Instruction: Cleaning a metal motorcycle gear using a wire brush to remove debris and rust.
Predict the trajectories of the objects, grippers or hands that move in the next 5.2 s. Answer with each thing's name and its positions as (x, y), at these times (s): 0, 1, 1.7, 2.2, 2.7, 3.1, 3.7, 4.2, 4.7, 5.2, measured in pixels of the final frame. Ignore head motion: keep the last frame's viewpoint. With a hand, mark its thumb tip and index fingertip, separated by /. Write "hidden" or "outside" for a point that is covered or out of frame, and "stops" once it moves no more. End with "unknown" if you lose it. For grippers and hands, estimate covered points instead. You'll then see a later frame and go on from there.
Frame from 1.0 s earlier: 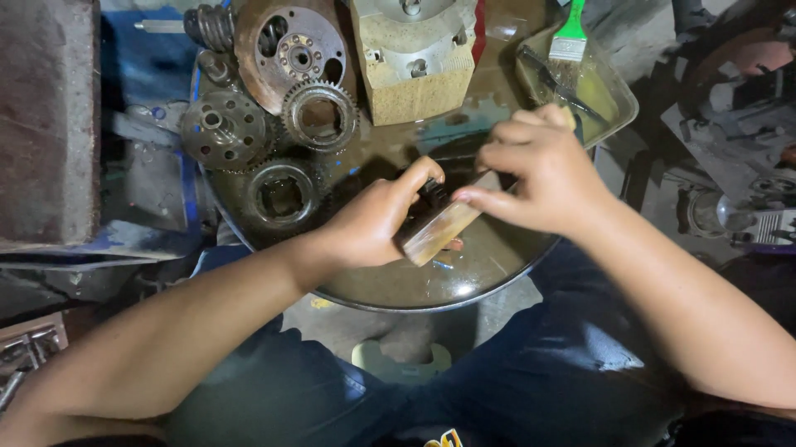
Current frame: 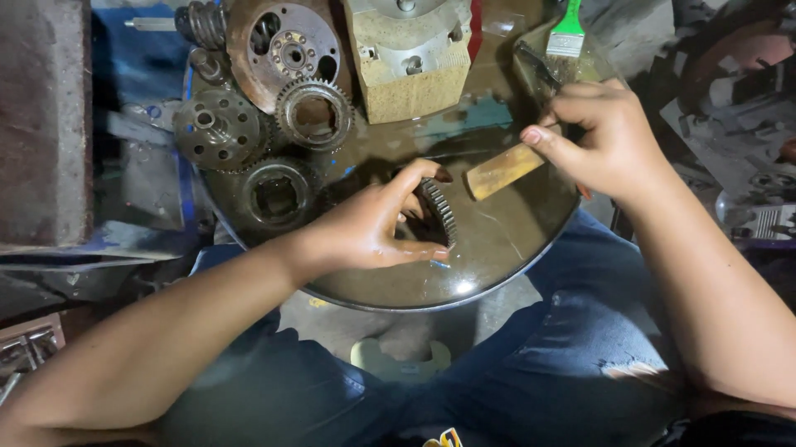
dark metal toothed gear: (433, 214) (421, 210) (421, 204) (421, 204) (421, 204) (421, 204) (419, 208) (420, 206) (425, 200) (418, 200)
wooden-handled wire brush: (532, 154) (491, 182) (488, 175) (484, 176) (485, 176) (484, 176) (482, 177) (483, 173) (508, 156) (491, 180)
left hand: (445, 260)/(443, 182) (422, 241)/(447, 163) (387, 160)/(401, 123) (377, 171)/(406, 151) (381, 173)/(404, 136) (400, 173)/(423, 147) (406, 209)/(449, 151) (429, 197)/(450, 161) (404, 191)/(421, 154) (392, 198)/(412, 170)
right hand: (525, 131)/(562, 142) (475, 174)/(507, 170) (479, 163)/(503, 163) (476, 164)/(501, 166) (476, 163)/(502, 165) (474, 164)/(500, 167) (473, 164)/(498, 164) (474, 164)/(500, 163) (506, 135)/(539, 147) (473, 179)/(508, 167)

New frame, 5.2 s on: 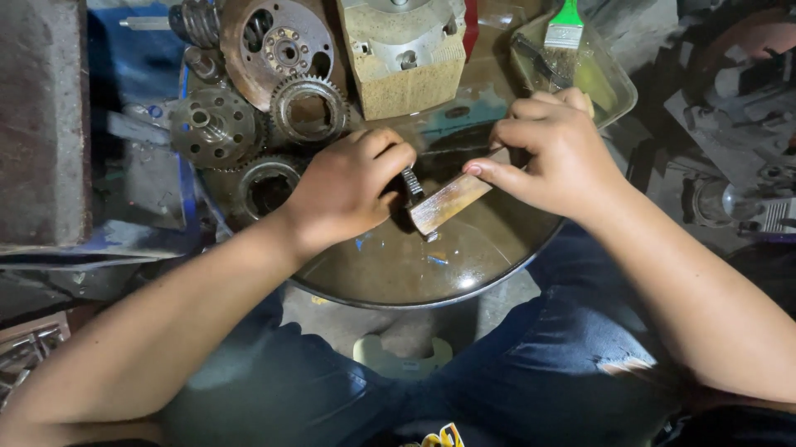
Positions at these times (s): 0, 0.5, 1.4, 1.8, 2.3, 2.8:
wooden-handled wire brush: (486, 173) (478, 183) (468, 195) (477, 188) (496, 169) (511, 159)
left hand: (388, 193)/(406, 164) (389, 192)/(402, 186) (403, 190)/(423, 181) (406, 190)/(428, 177) (397, 190)/(408, 191) (388, 185)/(408, 185)
right hand: (468, 172)/(503, 159) (459, 187)/(491, 165) (446, 207)/(473, 177) (454, 205)/(481, 173) (481, 178)/(502, 148) (497, 168)/(531, 136)

